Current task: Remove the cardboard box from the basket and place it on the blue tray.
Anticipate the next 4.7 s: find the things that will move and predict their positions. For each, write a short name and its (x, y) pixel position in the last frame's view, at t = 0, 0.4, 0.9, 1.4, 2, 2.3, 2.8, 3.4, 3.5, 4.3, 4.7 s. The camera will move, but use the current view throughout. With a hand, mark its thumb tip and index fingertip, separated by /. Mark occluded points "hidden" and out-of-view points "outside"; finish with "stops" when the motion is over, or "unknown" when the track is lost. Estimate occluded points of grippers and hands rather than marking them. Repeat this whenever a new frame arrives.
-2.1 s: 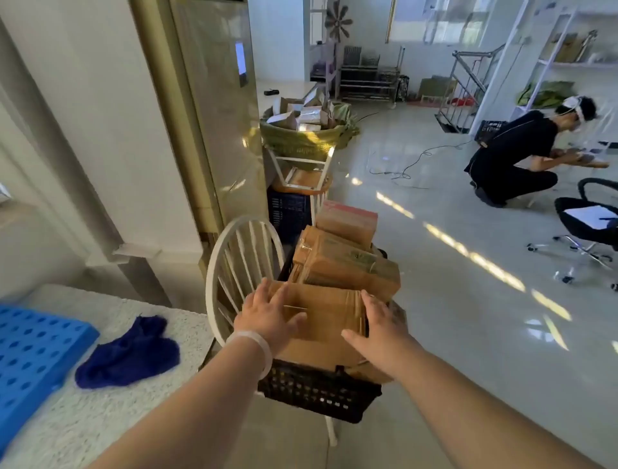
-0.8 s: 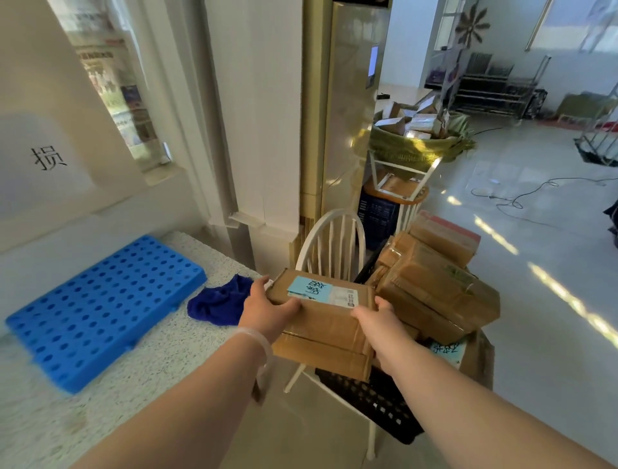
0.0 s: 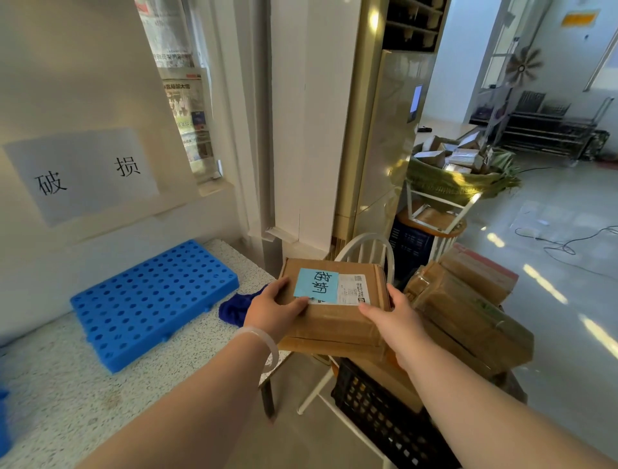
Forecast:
cardboard box with blue note: (333, 306) (341, 294) (352, 292) (346, 306) (360, 302) (326, 302) (213, 313) outside outside outside outside
left hand: (307, 293)/(285, 270) (310, 291)/(286, 270) (332, 293)/(283, 270) (321, 311)/(284, 279) (335, 320)/(307, 288) (314, 327)/(280, 292) (211, 346)/(163, 292) outside outside outside outside
right hand: (357, 304)/(384, 283) (372, 283)/(399, 269) (379, 294)/(419, 282) (379, 299)/(398, 271) (366, 296)/(392, 246) (328, 326)/(333, 267) (215, 337)/(209, 281) outside outside outside outside

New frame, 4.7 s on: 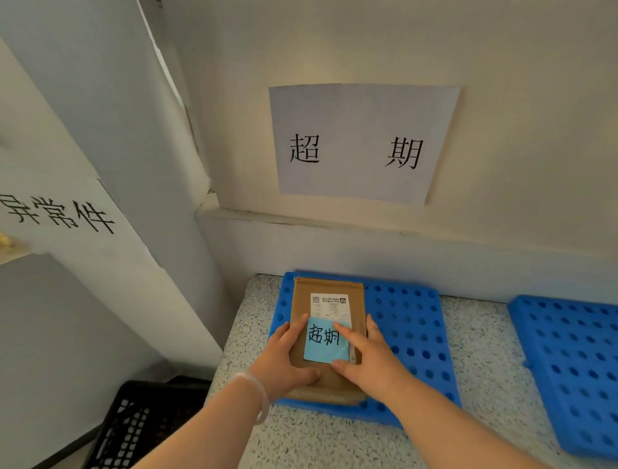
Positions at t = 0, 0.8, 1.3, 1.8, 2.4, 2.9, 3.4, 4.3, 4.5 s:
cardboard box with blue note: (327, 337) (306, 294) (300, 288) stops
left hand: (319, 373)/(307, 310) (288, 317)/(284, 270) (329, 340)/(323, 281) outside unknown
right hand: (331, 362)/(332, 320) (299, 314)/(307, 278) (332, 365)/(353, 306) outside unknown

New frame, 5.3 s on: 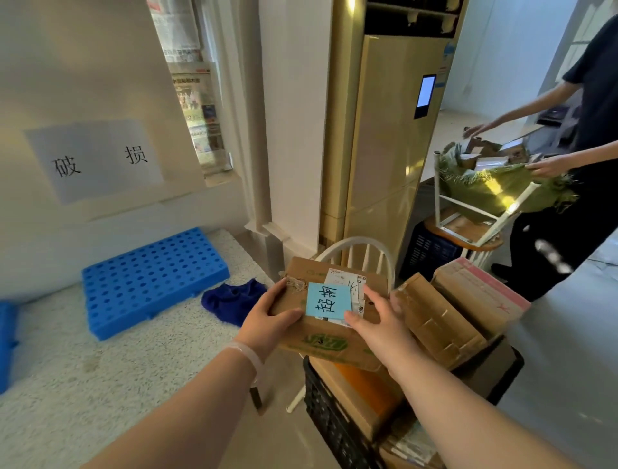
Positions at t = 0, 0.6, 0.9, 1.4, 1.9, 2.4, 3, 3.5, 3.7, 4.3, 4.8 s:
cardboard box with green logo: (333, 314) (235, 297) (176, 315) (75, 331) (1, 321) outside outside outside outside outside outside
left hand: (303, 306)/(288, 279) (196, 291)/(192, 257) (125, 299)/(132, 262) (7, 297)/(5, 287) outside outside outside outside outside outside outside
right hand: (346, 310)/(362, 283) (242, 288)/(263, 257) (170, 305)/(192, 252) (65, 311)/(96, 277) outside/(6, 280) outside outside outside outside outside outside

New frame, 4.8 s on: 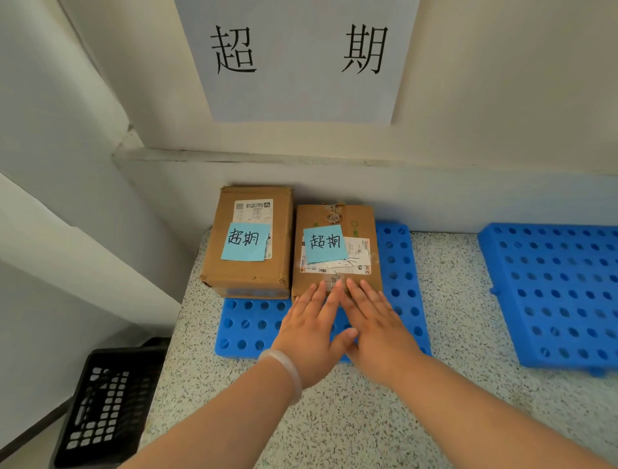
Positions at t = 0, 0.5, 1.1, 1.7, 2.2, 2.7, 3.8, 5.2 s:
left hand: (353, 329)/(337, 280) (345, 313)/(331, 271) (480, 434)/(468, 346) unknown
right hand: (344, 332)/(341, 280) (331, 329)/(340, 271) outside/(486, 371) unknown

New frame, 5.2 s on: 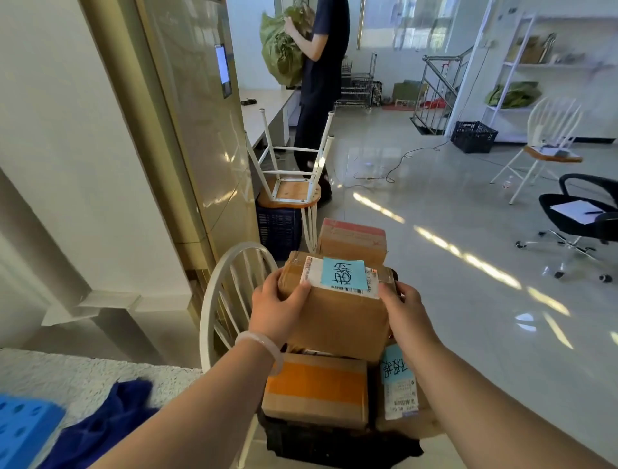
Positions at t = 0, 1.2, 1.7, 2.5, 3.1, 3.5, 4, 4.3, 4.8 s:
narrow taped cardboard box: (336, 303) (302, 270) (263, 298) hidden hidden hidden hidden hidden hidden
left hand: (308, 278)/(285, 264) (314, 301)/(281, 248) (285, 324)/(234, 275) unknown
right hand: (378, 277)/(384, 283) (317, 292)/(337, 265) (274, 297)/(272, 254) outside unknown

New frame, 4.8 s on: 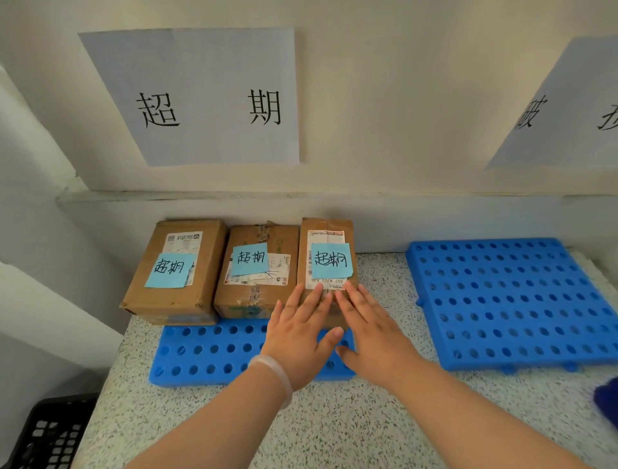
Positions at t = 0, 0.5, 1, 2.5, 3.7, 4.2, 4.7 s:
narrow taped cardboard box: (327, 266) (325, 248) (338, 283) hidden hidden hidden hidden
left hand: (339, 328)/(330, 287) (339, 307)/(329, 268) (417, 406)/(409, 330) unknown
right hand: (335, 341)/(339, 285) (327, 323)/(340, 266) (404, 453)/(420, 355) unknown

